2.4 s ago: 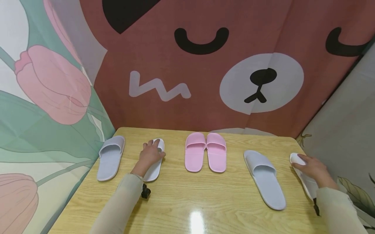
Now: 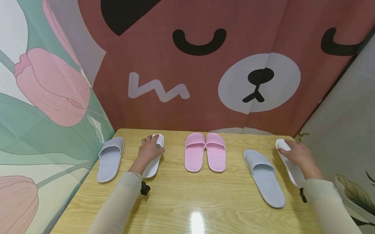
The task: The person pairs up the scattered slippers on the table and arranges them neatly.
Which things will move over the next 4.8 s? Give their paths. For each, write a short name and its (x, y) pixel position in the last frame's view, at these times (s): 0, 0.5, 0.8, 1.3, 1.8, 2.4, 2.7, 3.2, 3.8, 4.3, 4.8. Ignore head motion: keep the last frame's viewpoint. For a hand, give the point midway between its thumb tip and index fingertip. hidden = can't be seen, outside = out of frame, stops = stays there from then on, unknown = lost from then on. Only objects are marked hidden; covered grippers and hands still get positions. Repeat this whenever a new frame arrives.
white slipper: (291, 162) (282, 159) (280, 158) (277, 157) (270, 155) (262, 153) (259, 153) (255, 152) (251, 151) (247, 150) (241, 150)
right hand: (284, 144) (275, 141) (272, 140) (269, 139) (263, 137) (256, 135) (253, 134) (249, 133) (246, 133) (241, 132) (236, 131)

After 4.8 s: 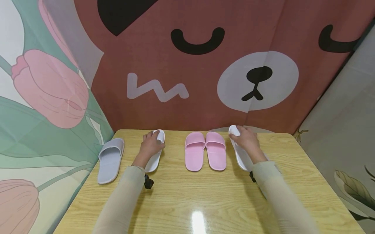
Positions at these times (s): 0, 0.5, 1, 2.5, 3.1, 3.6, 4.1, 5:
white slipper: (241, 148) (235, 147) (230, 146) (213, 144) (207, 144) (203, 144) (199, 145) (192, 146)
right hand: (236, 129) (230, 129) (225, 128) (208, 125) (201, 126) (197, 126) (194, 127) (187, 128)

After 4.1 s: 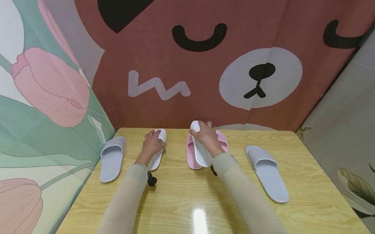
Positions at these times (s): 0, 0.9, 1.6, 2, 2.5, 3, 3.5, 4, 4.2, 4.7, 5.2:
white slipper: (201, 144) (194, 144) (188, 145) (185, 145) (181, 145) (180, 146) (178, 146) (175, 147) stops
right hand: (196, 126) (189, 126) (183, 127) (180, 127) (177, 128) (176, 129) (174, 129) (172, 131) (172, 131) (170, 132) (170, 134)

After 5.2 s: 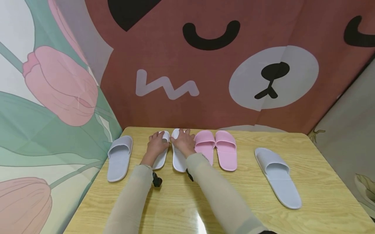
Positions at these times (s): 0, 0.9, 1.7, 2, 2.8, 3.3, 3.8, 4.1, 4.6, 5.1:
right hand: (177, 134) (176, 136) (175, 138) (174, 137) (177, 136) (180, 133) (184, 131) (188, 130) (196, 130) (202, 127)

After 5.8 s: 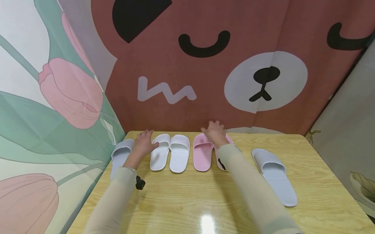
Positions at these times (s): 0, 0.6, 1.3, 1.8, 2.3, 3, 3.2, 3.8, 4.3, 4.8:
right hand: (208, 126) (216, 126) (219, 125) (222, 125) (226, 125) (232, 127) (234, 128) (238, 131) (241, 133) (246, 136)

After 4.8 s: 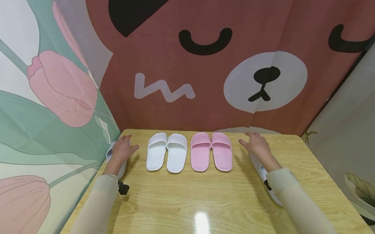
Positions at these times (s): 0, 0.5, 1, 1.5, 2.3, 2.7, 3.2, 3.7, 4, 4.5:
left hand: (135, 140) (132, 141) (132, 142) (129, 143) (125, 145) stops
right hand: (245, 136) (249, 142) (254, 145) (257, 148) (258, 151) (258, 152) (258, 152) stops

